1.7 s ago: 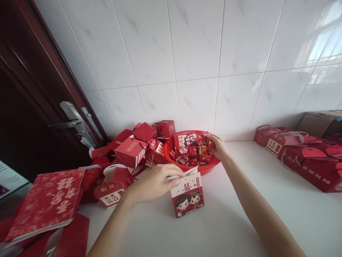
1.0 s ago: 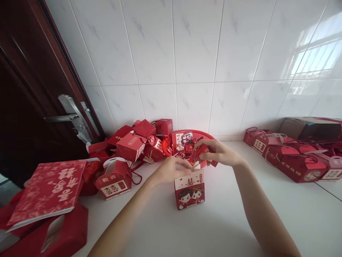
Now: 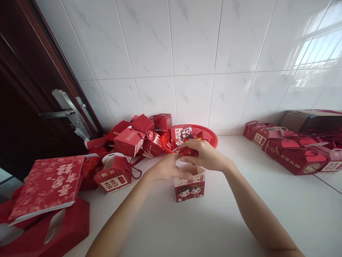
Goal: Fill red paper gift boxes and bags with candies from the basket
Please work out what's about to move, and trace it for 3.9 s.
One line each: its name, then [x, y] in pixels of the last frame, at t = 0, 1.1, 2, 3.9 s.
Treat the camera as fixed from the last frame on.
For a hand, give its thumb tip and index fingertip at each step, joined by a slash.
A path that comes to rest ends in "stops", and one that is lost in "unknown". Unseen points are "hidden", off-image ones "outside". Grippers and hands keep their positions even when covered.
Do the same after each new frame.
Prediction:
red and white gift box with cartoon couple: [190, 185] [189, 183] [204, 182] outside
handful of red wrapped candies: [188, 152] [202, 147] hidden hidden
left hand: [195, 178]/[193, 165] [194, 175]/[194, 161] [197, 168]/[197, 159] [198, 186]/[203, 186]
right hand: [181, 158]/[177, 152] [191, 150]/[184, 146] [214, 172]/[215, 176] outside

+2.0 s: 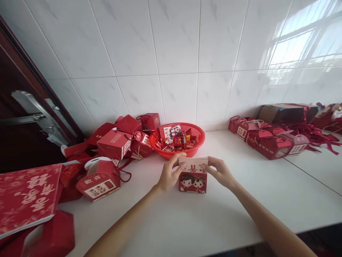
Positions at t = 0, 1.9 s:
red and white gift box with cartoon couple: [193, 176] [307, 157]
left hand: [186, 163]/[186, 155] [189, 181]/[193, 180]
right hand: [202, 165]/[203, 169] [313, 156]/[336, 157]

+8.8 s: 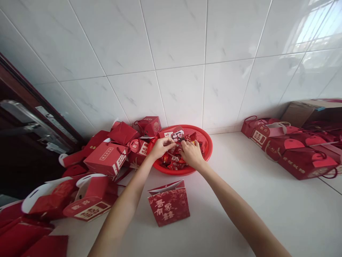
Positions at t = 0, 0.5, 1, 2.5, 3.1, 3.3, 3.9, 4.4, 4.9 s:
bunch of red candy and snack packets: hidden [181, 144] [181, 143] [187, 142] [189, 142] [189, 142] [186, 144] [183, 144] [182, 145]
right hand: [181, 149]/[181, 147] [179, 145]/[183, 143] [182, 141]/[185, 143] [187, 137]/[189, 140] [188, 137]/[190, 140] [188, 137]/[190, 139] [187, 140]/[189, 138] [182, 146]/[183, 141] [181, 147]/[184, 144]

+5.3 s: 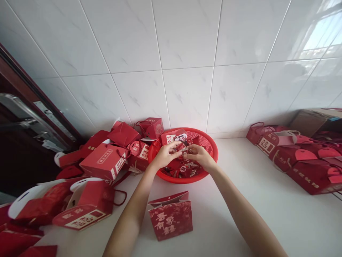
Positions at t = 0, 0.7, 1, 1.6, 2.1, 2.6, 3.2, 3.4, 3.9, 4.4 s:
bunch of red candy and snack packets: [185, 151] [193, 149] [195, 148] [196, 147] [197, 146] [195, 144] [200, 144] [200, 144] [203, 144] [209, 143]
left hand: [182, 152]/[182, 142] [185, 172]/[179, 173] [190, 176]/[193, 168] [190, 177]/[188, 170] [191, 153]/[189, 147] [189, 143]/[189, 142] [184, 142]/[183, 145] [185, 141]/[184, 146] [186, 144]/[185, 147] [193, 155]/[189, 157]
right hand: [183, 155]/[186, 150] [190, 147]/[195, 143] [192, 146]/[198, 143] [193, 142]/[195, 141] [197, 139]/[197, 139] [195, 140]/[196, 138] [199, 137]/[199, 138] [199, 137]/[199, 139] [202, 135]/[202, 139] [210, 139]/[210, 140]

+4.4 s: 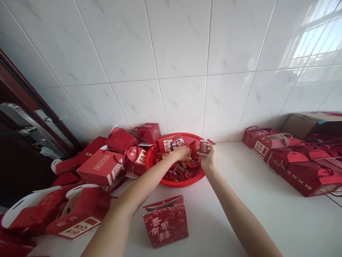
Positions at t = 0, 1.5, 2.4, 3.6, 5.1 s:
bunch of red candy and snack packets: [205, 148] [208, 148] [207, 148] [202, 146] [198, 147]
left hand: [190, 160]/[186, 162] [191, 160]/[197, 161] [193, 163]/[197, 154] [195, 144]/[193, 147] [194, 142]/[193, 143]
right hand: [206, 144]/[205, 144] [208, 144]/[207, 144] [208, 144]/[207, 144] [203, 142]/[204, 143] [197, 142]/[197, 143]

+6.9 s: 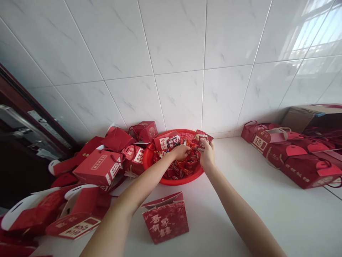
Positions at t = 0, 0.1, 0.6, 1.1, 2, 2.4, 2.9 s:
red floral paper gift bag with calligraphy: [166, 218] [166, 218] [166, 218] [166, 218] [166, 218] [171, 216] [195, 197]
bunch of red candy and snack packets: [203, 141] [203, 141] [203, 140] [203, 141] [184, 159] [190, 164] [199, 173]
left hand: [184, 154]/[190, 156] [186, 154]/[192, 155] [192, 157]/[198, 151] [191, 151]/[197, 150] [158, 193]/[158, 181] [159, 196]/[161, 191] [193, 198]/[196, 178]
right hand: [200, 138]/[203, 138] [201, 138]/[204, 139] [203, 138]/[204, 138] [202, 138]/[204, 138] [178, 160]/[182, 152] [185, 171]/[186, 155] [198, 183]/[193, 171]

